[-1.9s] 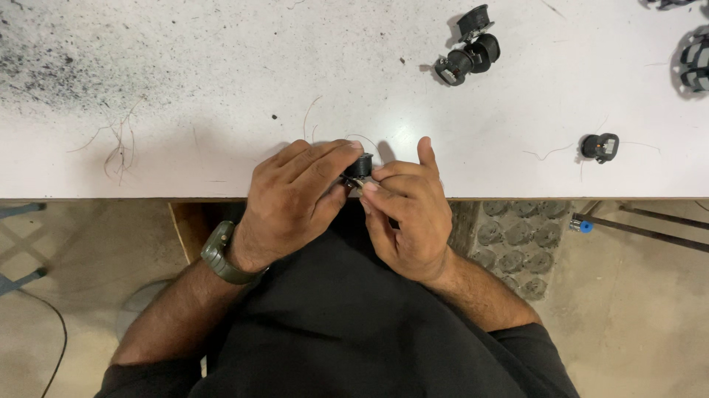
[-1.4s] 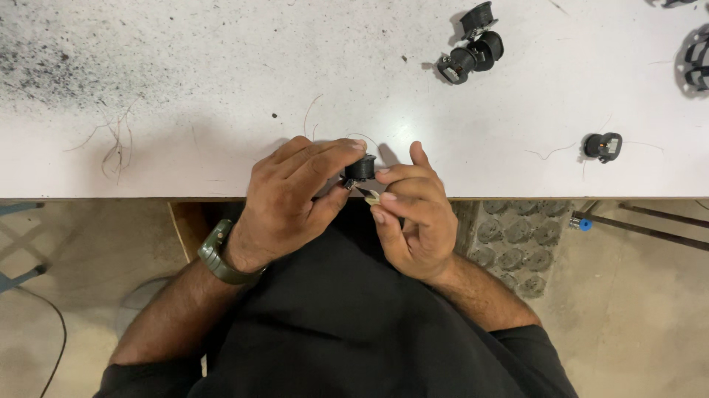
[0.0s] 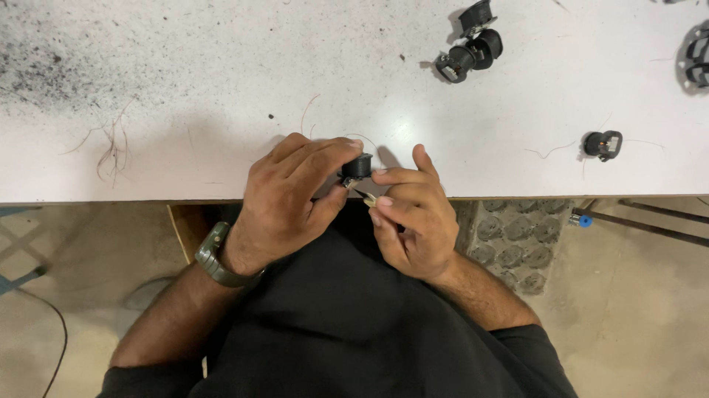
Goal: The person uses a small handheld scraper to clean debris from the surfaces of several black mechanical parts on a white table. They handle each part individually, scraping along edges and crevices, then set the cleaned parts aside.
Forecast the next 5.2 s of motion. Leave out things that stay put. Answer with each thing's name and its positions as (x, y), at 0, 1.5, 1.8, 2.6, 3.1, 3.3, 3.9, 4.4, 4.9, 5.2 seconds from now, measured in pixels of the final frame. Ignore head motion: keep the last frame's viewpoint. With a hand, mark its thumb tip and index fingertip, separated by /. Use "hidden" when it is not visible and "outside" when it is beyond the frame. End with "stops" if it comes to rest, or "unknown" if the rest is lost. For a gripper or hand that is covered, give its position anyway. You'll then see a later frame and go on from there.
small scraper blade with cream handle: (369, 199) (384, 133) (373, 120) (365, 175) (362, 173) (361, 170) (351, 167) (376, 121) (369, 132) (364, 134)
small black coil bobbin: (357, 168) (440, 77) stops
small black coil bobbin: hidden (352, 147) (349, 141) (351, 144) (350, 146) (350, 146) (348, 148) (346, 141) (341, 153) (340, 159)
left hand: (345, 182)/(354, 146) (356, 170)/(356, 126) (348, 160)/(347, 152) (336, 161)/(333, 159) (337, 158)/(334, 155) (332, 158)/(328, 154) (334, 168)/(330, 160) (330, 147)/(333, 125) (329, 155)/(323, 150) (326, 161)/(326, 152)
right hand: (374, 207)/(383, 204) (353, 176)/(370, 136) (348, 169)/(364, 128) (361, 178)/(366, 171) (358, 180)/(364, 175) (359, 181)/(364, 180) (355, 173)/(356, 181) (348, 170)/(365, 134) (344, 172)/(354, 146) (341, 178)/(352, 152)

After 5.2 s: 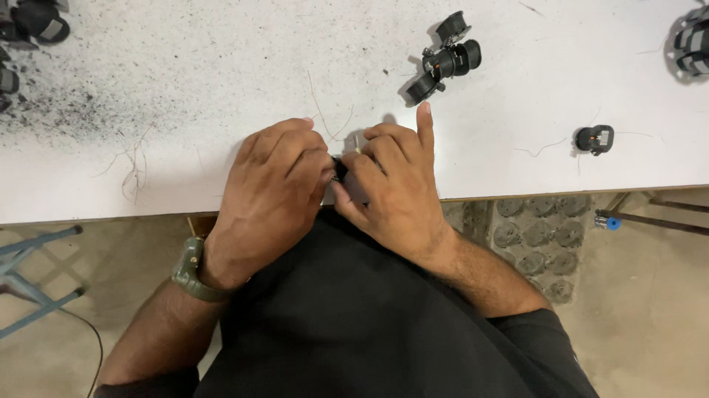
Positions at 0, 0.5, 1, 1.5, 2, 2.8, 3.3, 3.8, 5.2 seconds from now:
small scraper blade with cream handle: (359, 145) (363, 139) (362, 139) (361, 139) (363, 140) (363, 193) (428, 141) (621, 128) (386, 138)
small black coil bobbin: (338, 169) (339, 162) (337, 165) (339, 165) (344, 165) (355, 168) (404, 103) (431, 75) (431, 75)
small black coil bobbin: (594, 138) (594, 138) (594, 138) (594, 138) (594, 138) (594, 138) (594, 138) (588, 140) (363, 164)
left hand: (323, 171)/(321, 163) (316, 170)/(311, 155) (323, 169)/(323, 162) (316, 169)/(310, 159) (324, 169)/(317, 172) (340, 177)/(333, 178) (387, 142)/(384, 127) (400, 200)/(395, 180) (371, 185)/(355, 157)
right hand: (340, 187)/(348, 161) (341, 180)/(355, 155) (338, 182)/(345, 157) (346, 185)/(352, 157) (352, 183)/(356, 156) (360, 201)/(364, 196) (435, 165)/(436, 158) (563, 159)/(603, 143) (371, 182)/(379, 153)

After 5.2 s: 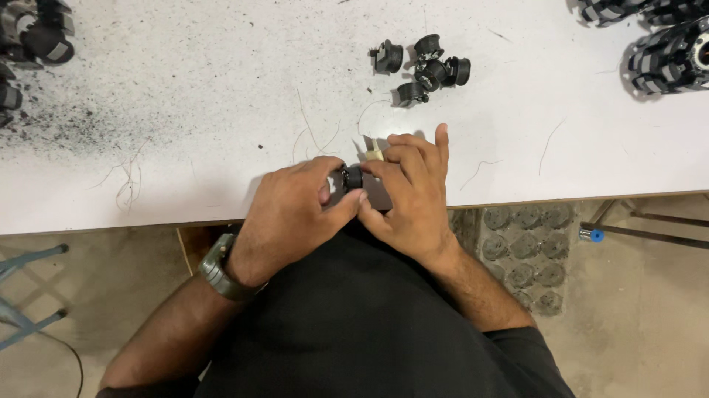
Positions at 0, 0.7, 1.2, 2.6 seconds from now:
small scraper blade with cream handle: (372, 153) (369, 146) (358, 195) (352, 196)
small black coil bobbin: (351, 177) (338, 168) stops
left hand: (359, 196)/(343, 170) (332, 195)/(320, 177) (328, 186)/(324, 176) (331, 187)/(332, 181)
right hand: (359, 194)/(366, 167) (350, 186)/(362, 163) (355, 199)/(358, 191) (345, 197)/(346, 187)

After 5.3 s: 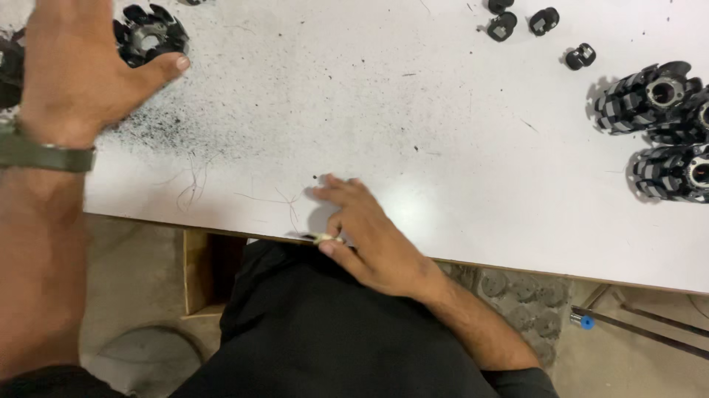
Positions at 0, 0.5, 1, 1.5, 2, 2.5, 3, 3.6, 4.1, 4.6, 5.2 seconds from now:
small scraper blade with cream handle: (321, 239) (398, 210) (452, 184) (414, 214) (411, 212) (411, 231) (404, 234) (407, 232) (402, 230) (409, 225) (410, 223)
black spoked stator ring: (151, 40) (349, 161) (387, 185) (373, 212) (371, 215) (381, 218) (377, 217) (378, 217) (384, 212) (383, 218) (377, 219)
black spoked stator ring: (10, 69) (85, 71) (300, 129) stops
left hand: (195, 66)/outside (176, 81)/(93, 17) (374, 238)/(414, 156) (380, 239)/(380, 189) (351, 216)/(343, 214) (385, 223)/(389, 205) (378, 221)/(377, 212) (377, 219)/(373, 215) (380, 219)/(377, 213) (378, 214)/(375, 196) (366, 207)/(372, 203)
right hand: (333, 239)/(341, 228) (400, 216)/(406, 216) (448, 197)/(454, 195) (408, 219)/(422, 208) (401, 212)/(416, 206) (402, 233)/(417, 223) (393, 231)/(403, 223) (397, 230)/(408, 222) (395, 230)/(401, 222) (403, 222)/(413, 217) (400, 221)/(411, 216)

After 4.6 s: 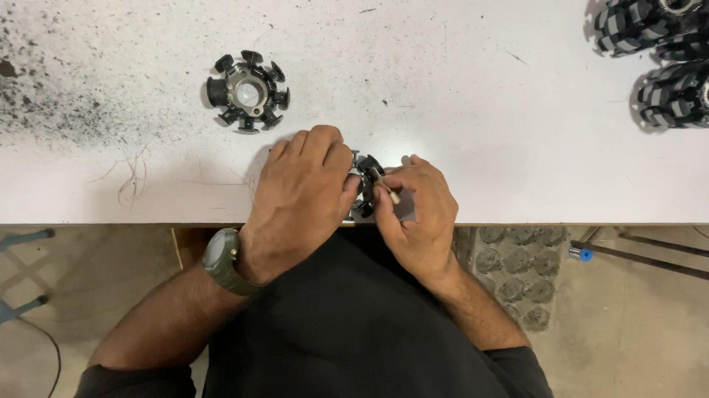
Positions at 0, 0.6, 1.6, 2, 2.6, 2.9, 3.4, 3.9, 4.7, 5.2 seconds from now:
small scraper blade with cream handle: (387, 189) (387, 186) (377, 204) (366, 186) (442, 159) (412, 183) (375, 185) stops
black spoked stator ring: (357, 185) (353, 186) (356, 192) (359, 188) (447, 132) stops
black spoked stator ring: (248, 92) (248, 92) (248, 92) (248, 92) (316, 140) (344, 172) stops
left hand: (351, 181)/(344, 161) (336, 175)/(341, 169) (341, 197)/(336, 189) (349, 207)/(342, 197) (334, 187)/(317, 68) (351, 219)/(353, 138) (341, 177)/(332, 165) (341, 175)/(339, 164) (343, 180)/(335, 167) (342, 183)/(339, 176)
right hand: (380, 187)/(389, 180) (376, 186)/(387, 179) (365, 201)/(374, 196) (371, 198)/(373, 193) (439, 162)/(452, 156) (408, 184)/(421, 178) (366, 185)/(373, 177) stops

